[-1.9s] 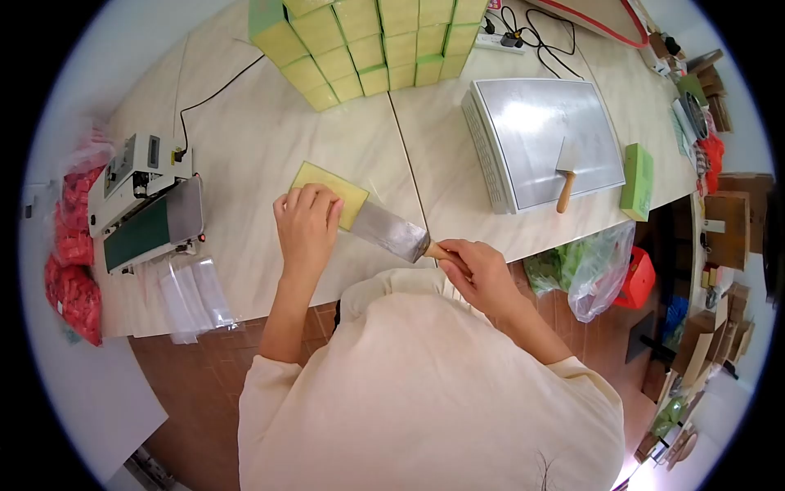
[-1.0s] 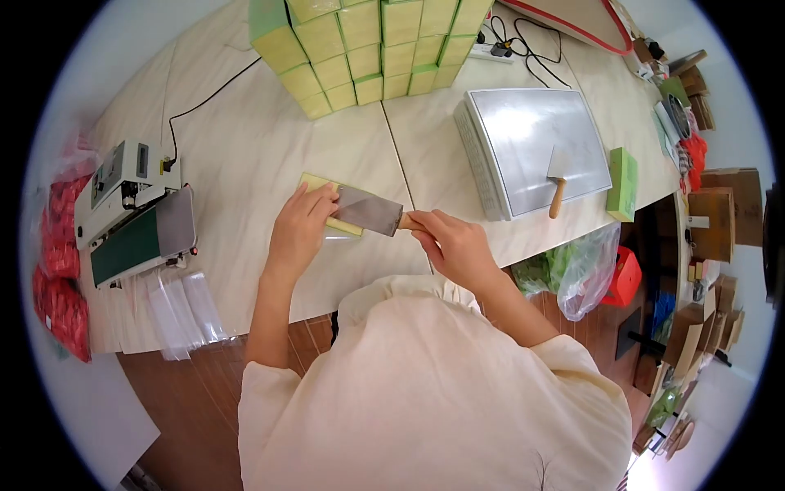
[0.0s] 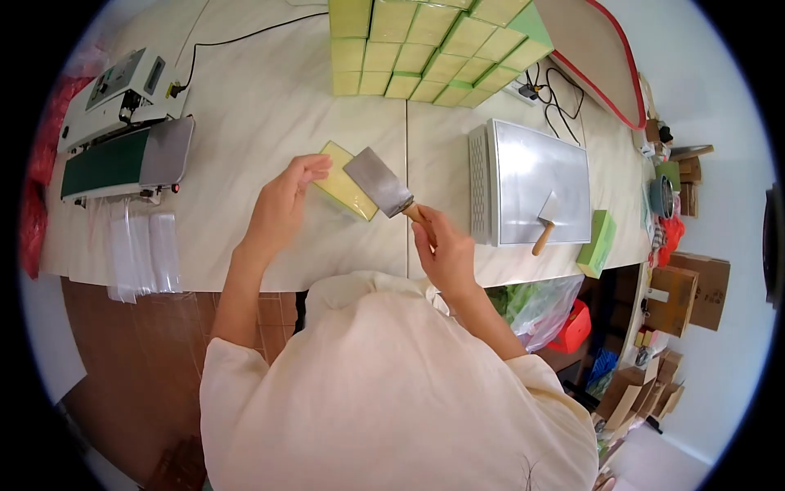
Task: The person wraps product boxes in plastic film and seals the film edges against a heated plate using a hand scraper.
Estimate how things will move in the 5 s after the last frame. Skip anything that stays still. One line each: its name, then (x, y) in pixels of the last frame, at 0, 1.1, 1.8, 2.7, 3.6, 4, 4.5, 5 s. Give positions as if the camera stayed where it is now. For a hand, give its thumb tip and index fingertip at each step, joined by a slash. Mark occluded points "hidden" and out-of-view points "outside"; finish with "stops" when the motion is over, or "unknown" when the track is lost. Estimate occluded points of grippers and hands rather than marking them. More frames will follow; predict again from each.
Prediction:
wooden-handled metal scraper: (388, 190) (370, 205) (363, 229) (409, 228) (357, 188) (358, 190) (366, 190) (518, 177)
left hand: (308, 177)/(324, 163) (350, 187)/(346, 187) (350, 179)/(342, 174) (290, 140)/(322, 145) (286, 148)/(333, 146) (283, 148)/(330, 146) (281, 142)/(327, 143) (261, 197)/(288, 198)
right hand: (416, 225)/(421, 210) (399, 228)/(398, 213) (405, 246)/(403, 231) (443, 256)/(444, 243) (387, 212)/(391, 207) (388, 218)/(395, 214) (392, 217)/(403, 214) (523, 193)/(522, 200)

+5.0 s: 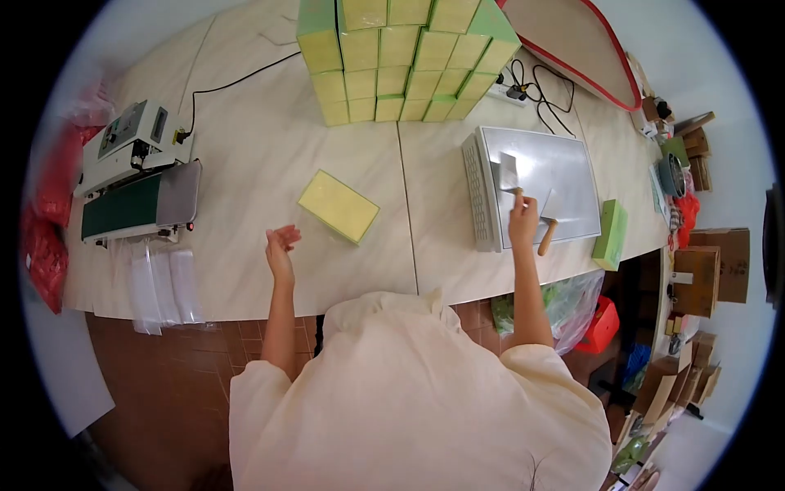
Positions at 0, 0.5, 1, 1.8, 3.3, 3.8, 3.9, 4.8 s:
green and yellow product box: (339, 207) (339, 207) (323, 217) (351, 216) (391, 216) (385, 215) (381, 215) (358, 206)
wooden-handled metal scraper: (512, 179) (521, 195) stops
wooden-handled metal scraper: (549, 218) (549, 218) (549, 218) (549, 218) (562, 210) (460, 222) (454, 224) (416, 221)
left hand: (267, 228)/(293, 227) (294, 241)/(317, 241) (322, 250)/(355, 247) (344, 240)/(313, 183) (399, 210)/(379, 207) (379, 195)/(368, 200) (375, 195)/(365, 199) (358, 233)/(355, 226)
right hand: (518, 194)/(519, 201) (454, 190)/(473, 167) (307, 236)/(291, 190) (358, 236)/(375, 197) (555, 227)/(556, 230) (479, 239)/(482, 230) (473, 240)/(475, 232) (429, 237)/(429, 236)

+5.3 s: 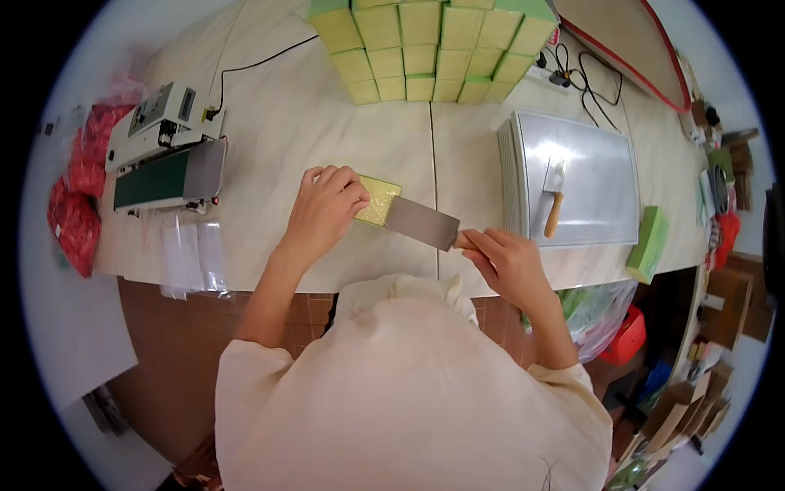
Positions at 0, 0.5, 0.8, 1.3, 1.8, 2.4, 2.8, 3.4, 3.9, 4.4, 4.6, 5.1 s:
green and yellow product box: (369, 200) (369, 200) (366, 202) (364, 206) (359, 199) (358, 200) (358, 187) (377, 200) (377, 197) stops
wooden-handled metal scraper: (556, 190) (556, 190) (556, 190) (556, 190) (556, 190) (556, 190) (556, 190) (556, 190) (550, 183) (444, 242) (437, 237) (418, 210)
wooden-handled metal scraper: (434, 228) (403, 236) (403, 215) (400, 204) (411, 212) (582, 211) stops
left hand: (363, 203)/(360, 199) (361, 193)/(358, 188) (357, 192)/(354, 186) (369, 183)/(368, 177) (350, 196)/(340, 146) (348, 223)/(331, 169) (381, 222)/(338, 209) (346, 218)/(354, 217) (398, 214)/(385, 216) (383, 206)/(375, 206) (373, 201)/(366, 199) (365, 198)/(366, 193)
right hand: (465, 250)/(468, 237) (439, 255)/(441, 242) (441, 233)/(442, 222) (431, 216)/(436, 212) (446, 222)/(448, 213) (585, 227)/(584, 230) (419, 218)/(413, 198) (516, 183)/(523, 176) (543, 205)/(552, 210) (479, 266)/(481, 252) (473, 261)/(475, 248) (453, 231)/(454, 221)

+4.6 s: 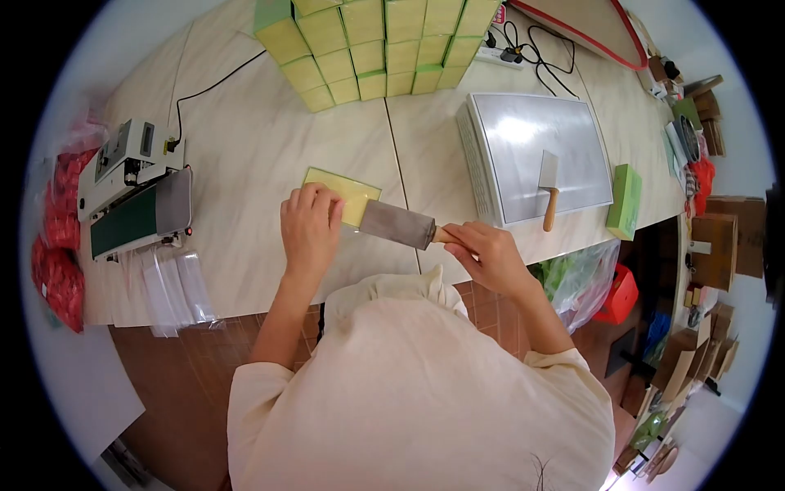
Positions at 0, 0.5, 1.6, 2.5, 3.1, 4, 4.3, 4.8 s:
green and yellow product box: (342, 199) (338, 198) (332, 199) (327, 212) (336, 212) stops
wooden-handled metal scraper: (410, 228) (387, 205) (372, 193) (349, 225) (381, 246) (373, 230) (396, 241) (351, 218)
left hand: (340, 203)/(333, 203) (332, 201)/(333, 197) (293, 221)/(300, 198) (328, 216)/(322, 217) (330, 210)/(323, 210) (268, 190)/(298, 167) (268, 186)/(293, 176) (264, 190)/(298, 176)
right hand: (449, 245)/(449, 232) (424, 219)/(423, 210) (406, 214)/(403, 199) (376, 244)/(373, 228) (420, 260)/(418, 248) (407, 253)/(400, 233) (432, 269)/(423, 244) (384, 240)/(381, 221)

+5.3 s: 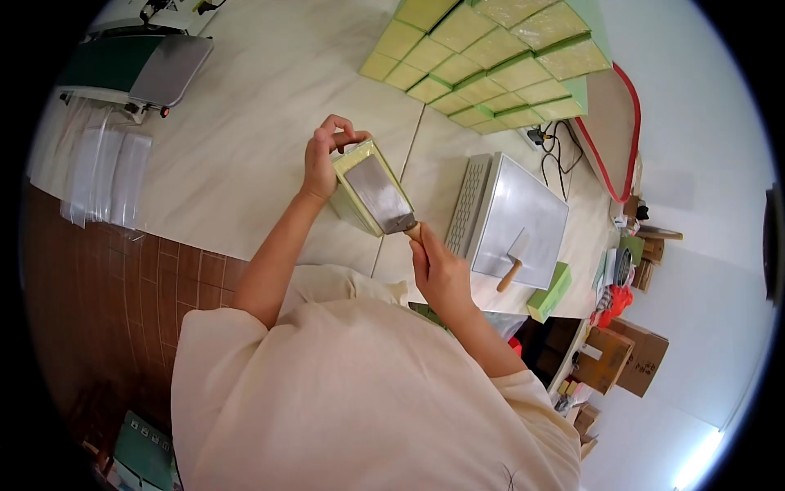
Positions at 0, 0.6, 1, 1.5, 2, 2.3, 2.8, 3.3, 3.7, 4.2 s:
green and yellow product box: (369, 189) (360, 183) (348, 174) (336, 184) (345, 186) (472, 159) (580, 43) outside outside outside
wooden-handled metal scraper: (388, 205) (387, 196) (396, 200) (507, 239) stops
left hand: (319, 129)/(348, 138) (318, 126)/(347, 137) (315, 122)/(344, 132) (357, 190)/(342, 151) (384, 166)/(378, 145) (455, 231)/(456, 201) (346, 202)/(347, 194) (189, 210)/(197, 205) (76, 203)/(75, 204) (59, 156)/(52, 170)
right hand: (413, 244)/(418, 224) (408, 235)/(415, 221) (422, 236)/(428, 226) (506, 252)/(501, 253) (419, 242)/(442, 214) (533, 236)/(552, 211) (620, 49)/(629, 50) outside (159, 152)/(150, 141) (164, 192)/(167, 180)

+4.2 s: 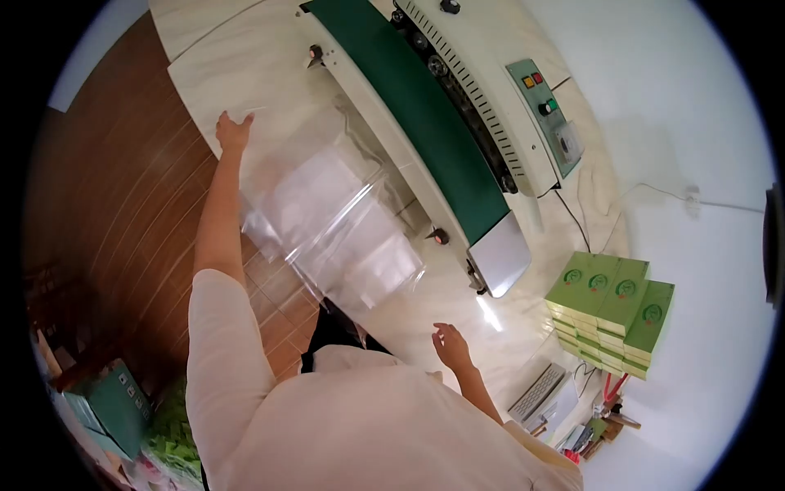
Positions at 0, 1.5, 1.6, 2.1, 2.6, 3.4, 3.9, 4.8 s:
clear plastic film sheet: (325, 215) (397, 377) (410, 385) (468, 373) (463, 361) (455, 353) (455, 348) (504, 389)
left hand: (252, 112)/(224, 108) (439, 408)/(432, 408) (450, 418)/(442, 417) (465, 417)/(458, 413) (460, 397)/(465, 403) (444, 375)/(426, 359) (452, 350)/(463, 327) (534, 395)/(528, 369)
right hand: (433, 336)/(436, 325) (456, 364)/(425, 366) (465, 377)/(442, 376) (488, 392)/(483, 391) (488, 389)/(471, 384) (485, 380)/(479, 374) (485, 385)/(484, 378) (531, 400)/(550, 396)

